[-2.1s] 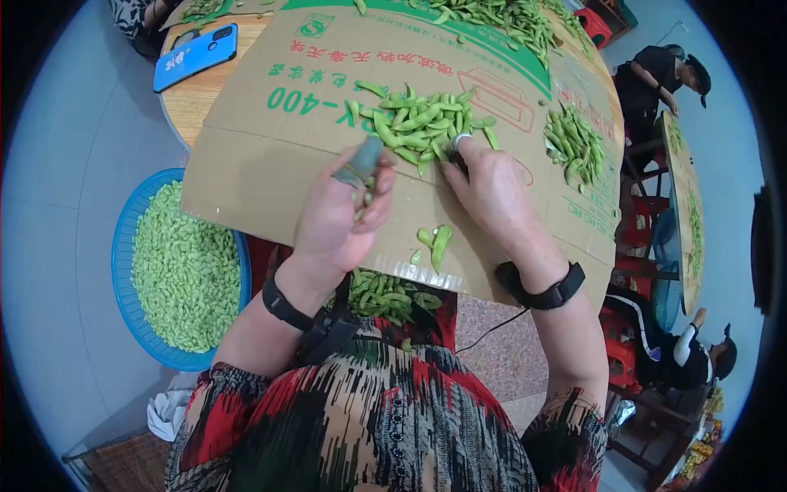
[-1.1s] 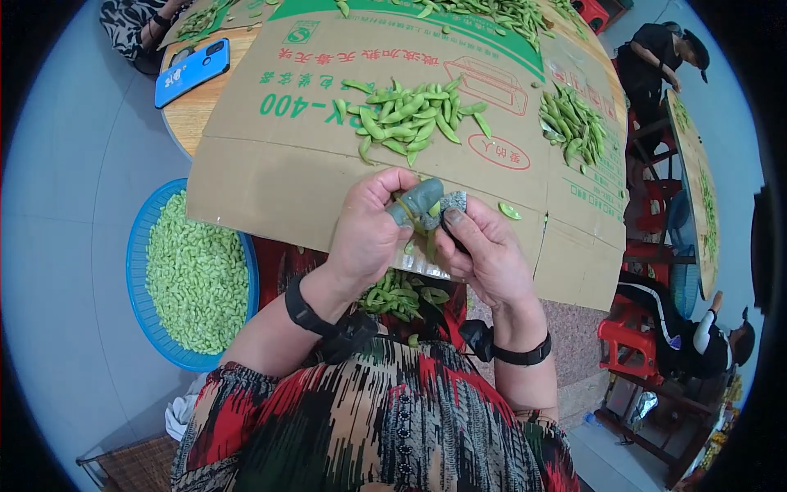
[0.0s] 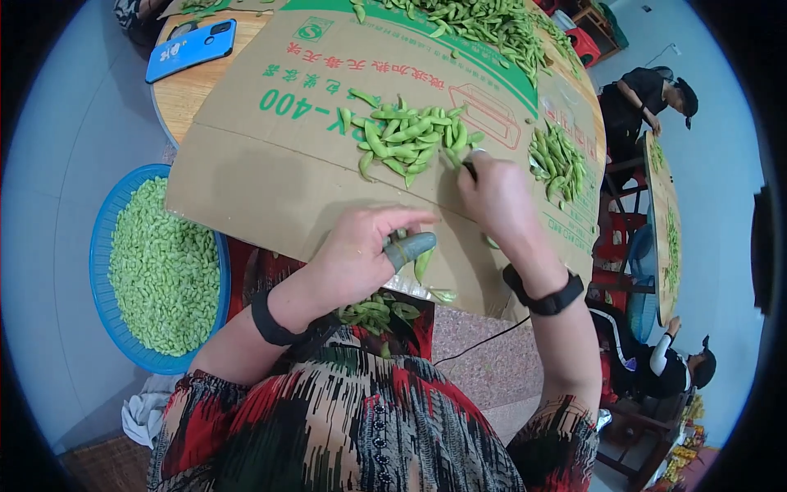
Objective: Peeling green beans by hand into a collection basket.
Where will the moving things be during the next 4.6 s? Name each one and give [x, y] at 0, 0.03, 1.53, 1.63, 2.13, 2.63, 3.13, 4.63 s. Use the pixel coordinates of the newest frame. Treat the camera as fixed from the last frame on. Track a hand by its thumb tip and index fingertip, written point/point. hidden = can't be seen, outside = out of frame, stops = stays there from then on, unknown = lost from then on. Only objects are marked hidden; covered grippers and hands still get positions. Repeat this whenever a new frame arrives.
small black-handled knife: [471, 171] [476, 176] hidden hidden [485, 157] hidden hidden [499, 147]
green bean pod: [453, 157] [455, 163] [442, 221] [440, 222] [452, 263] hidden hidden hidden
green bean pod: [480, 154] [480, 154] [480, 154] [480, 154] [473, 154] [460, 243] [440, 231] [448, 215]
left hand: [415, 252]/[434, 230] [418, 249]/[432, 223] [433, 237]/[446, 215] [430, 232]/[443, 214] [426, 257]/[454, 242] [443, 260]/[465, 234] [433, 220]/[434, 208] [435, 223]/[454, 214]
right hand: [464, 175]/[473, 176] [467, 179]/[474, 183] [448, 243]/[445, 264] [454, 235]/[451, 259] [481, 160]/[498, 162] [469, 236]/[469, 240] [456, 234]/[446, 258] [484, 148]/[485, 136]

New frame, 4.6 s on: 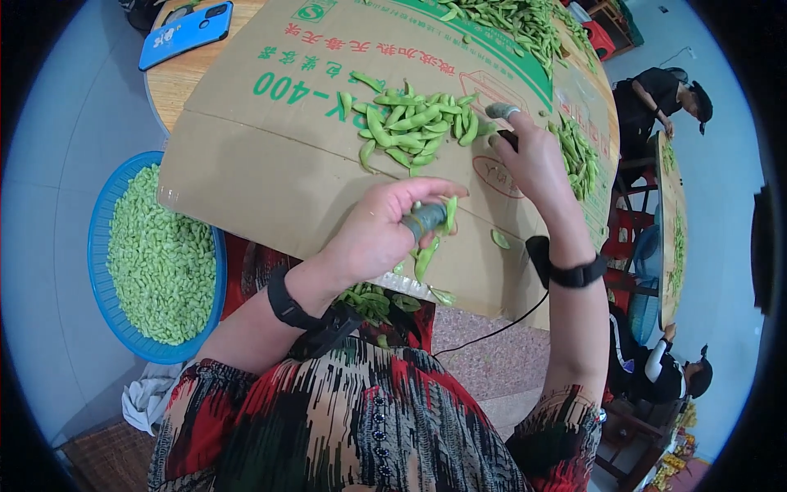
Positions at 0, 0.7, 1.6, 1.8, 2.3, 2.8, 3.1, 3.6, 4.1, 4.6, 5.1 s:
small black-handled knife: [508, 139] [477, 253] [479, 240] [482, 237] [493, 227] [501, 225] [493, 236] [497, 235] [484, 196] [482, 274] [482, 275]
green bean pod: [470, 129] [456, 222] [451, 203] [453, 201] [457, 232] [468, 253] [454, 235] [448, 248] hidden hidden hidden
green bean pod: [487, 128] [485, 192] [485, 192] [485, 192] [485, 192] [485, 192] [485, 192] [485, 192] [481, 181] [460, 215] [469, 225]
left hand: [437, 220]/[458, 210] [455, 202]/[461, 192] [453, 223]/[463, 208] [454, 217]/[461, 194] [457, 238]/[474, 195] [464, 237]/[460, 224] [435, 239]/[443, 220] [418, 229]/[430, 220] [419, 200]/[427, 208] [453, 216]/[455, 213] [455, 225]/[474, 220]
right hand: [492, 140]/[493, 127] [474, 223]/[464, 243] [459, 231]/[452, 244] [467, 222]/[459, 238] [469, 222]/[465, 225] [483, 222]/[482, 230] [468, 226]/[468, 240] [469, 231]/[465, 245] [472, 197]/[492, 201] [488, 242]/[474, 271] [484, 240]/[472, 251]

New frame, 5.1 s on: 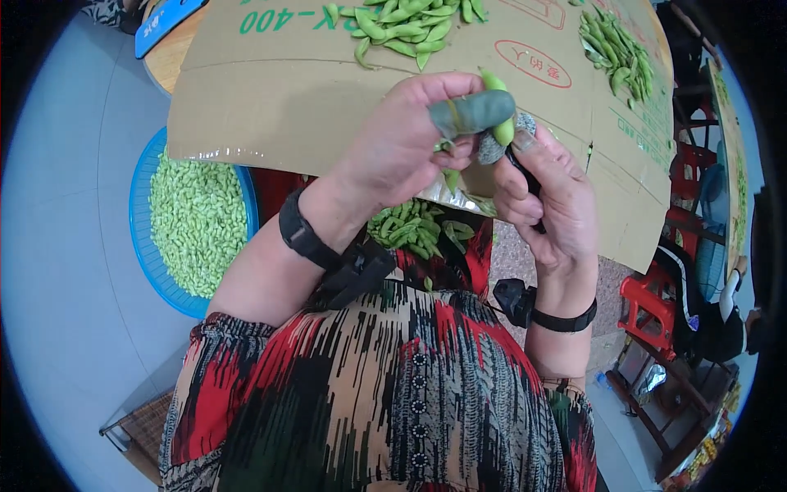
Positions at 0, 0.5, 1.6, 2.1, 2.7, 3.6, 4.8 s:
small black-handled knife: [528, 176] [531, 153] [488, 145] [480, 169] [489, 174] [508, 184] [511, 168]
green bean pod: [499, 108] [483, 99] [471, 108] [454, 145] [442, 76] hidden hidden
green bean pod: hidden hidden hidden hidden hidden [472, 106] [466, 158]
handful of shelled beans: hidden [444, 114] hidden hidden [401, 95] hidden [406, 113]
left hand: [480, 109]/[506, 103] [483, 127]/[485, 105] [447, 100]/[454, 93] [450, 134]/[454, 128] [442, 108]/[458, 80] [461, 138]/[478, 110] [453, 135]/[454, 114]
right hand: [525, 130]/[511, 143] [510, 136]/[508, 135] [470, 134]/[488, 115] [463, 158]/[476, 145] [485, 104]/[467, 119] [498, 134]/[478, 143] [477, 154]/[482, 159]

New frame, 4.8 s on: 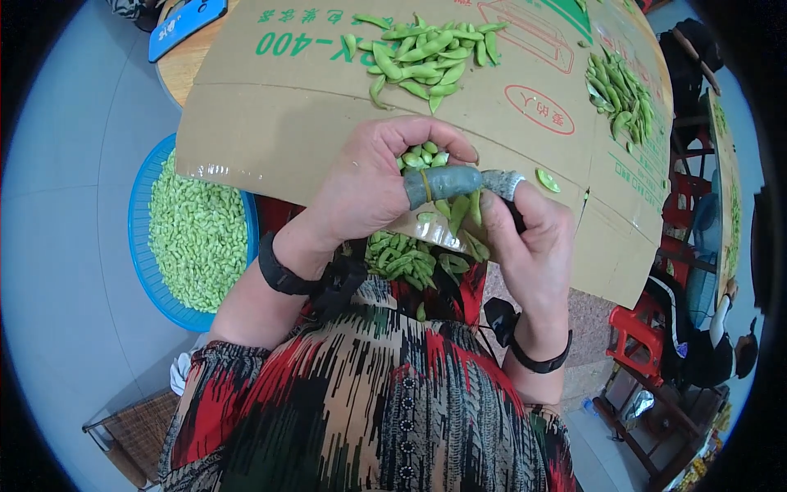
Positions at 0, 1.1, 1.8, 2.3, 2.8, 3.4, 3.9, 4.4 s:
small black-handled knife: [515, 214] [512, 199] [494, 224] [464, 182] [467, 228] [488, 108] hidden hidden
green bean pod: [475, 203] [475, 169] [450, 231] [420, 207] [418, 232] hidden hidden hidden
green bean pod: hidden hidden hidden hidden hidden [469, 94] [453, 150] [464, 175]
handful of shelled beans: [423, 156] hidden [409, 197] [387, 193] [363, 188] hidden hidden hidden
left hand: [465, 181]/[467, 161] [440, 170]/[452, 143] [451, 206]/[458, 174] [411, 179]/[417, 154] [397, 201]/[403, 178] [146, 235]/[145, 210] [426, 171]/[446, 137] [468, 150]/[454, 141]
right hand: [485, 200]/[489, 203] [482, 179]/[484, 172] [464, 209]/[476, 214] [439, 177]/[435, 180] [428, 231]/[427, 231] [478, 106]/[505, 114] [478, 155]/[470, 172] [488, 176]/[474, 197]

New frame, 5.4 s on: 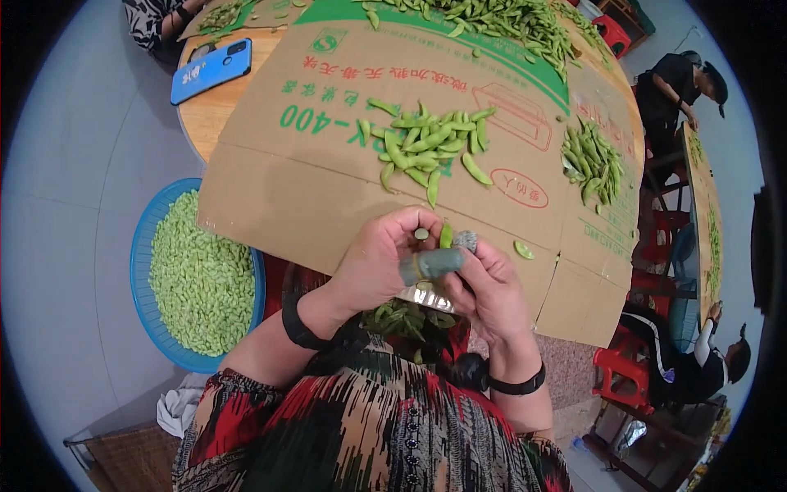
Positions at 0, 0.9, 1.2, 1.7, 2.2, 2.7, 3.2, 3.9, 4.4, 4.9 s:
small black-handled knife: hidden hidden hidden [440, 283] [434, 232] [427, 184] [435, 220] [447, 273] [455, 224] [460, 184]
green bean pod: [433, 188] [418, 187] [426, 244] [412, 238] [396, 234] [343, 205] hidden hidden hidden hidden
green bean pod: [386, 177] [386, 177] [386, 177] [386, 177] [386, 177] [395, 183] [426, 213] [430, 240] [410, 220] hidden
green bean pod: hidden hidden hidden hidden hidden hidden hidden [421, 192] [421, 192] [435, 179]
handful of shelled beans: [421, 234] hidden hidden [378, 235] [376, 243] [372, 235] [368, 227] hidden hidden hidden
left hand: [441, 255]/[440, 239] [416, 295]/[430, 280] [415, 256]/[434, 223] [416, 245]/[411, 226] [412, 260]/[408, 234] [355, 206]/[366, 202] [404, 228]/[412, 194] [401, 235]/[418, 216] [410, 241]/[419, 213] [419, 268]/[437, 254]
right hand: [459, 250]/[443, 260] [444, 203]/[463, 197] [444, 239]/[440, 255] [439, 257]/[422, 266] [426, 251]/[418, 264] [402, 193]/[408, 184] [425, 212]/[430, 222] [441, 241]/[430, 254] [441, 228]/[443, 253] [451, 191]/[475, 190]

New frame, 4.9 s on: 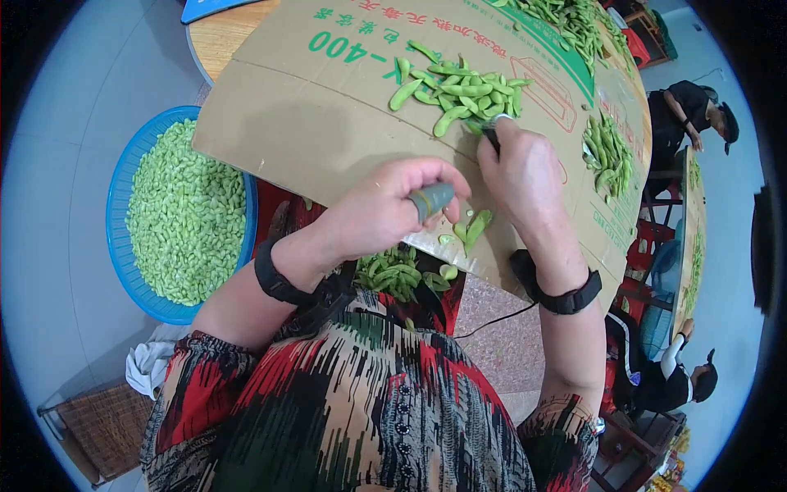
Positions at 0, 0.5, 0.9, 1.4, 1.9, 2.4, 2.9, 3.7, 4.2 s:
small black-handled knife: [492, 138] [500, 237] [490, 234] [494, 226] [493, 229] [493, 232] [491, 237] [508, 208] [517, 192]
green bean pod: [473, 125] [481, 193] [478, 208] [467, 178] [452, 192] hidden hidden hidden hidden
green bean pod: [448, 119] [448, 119] [448, 119] [448, 119] [447, 114] [468, 184] [480, 187] [476, 163] [472, 228]
handful of shelled beans: hidden hidden hidden [432, 176] [405, 175] [422, 173] [441, 171] [442, 175] [453, 195]
left hand: [447, 212]/[466, 201] [465, 176]/[473, 164] [466, 185]/[480, 178] [472, 189]/[479, 175] [436, 188]/[452, 177] [462, 174]/[475, 166] [476, 191]/[471, 186] [480, 189]/[482, 182] [478, 202]/[493, 166]
right hand: [482, 142]/[505, 147] [496, 202]/[485, 220] [490, 202]/[477, 211] [491, 188]/[475, 210] [453, 135]/[476, 144] [491, 202]/[472, 210] [492, 207]/[471, 215] [488, 197]/[486, 201] [504, 181]/[491, 185]

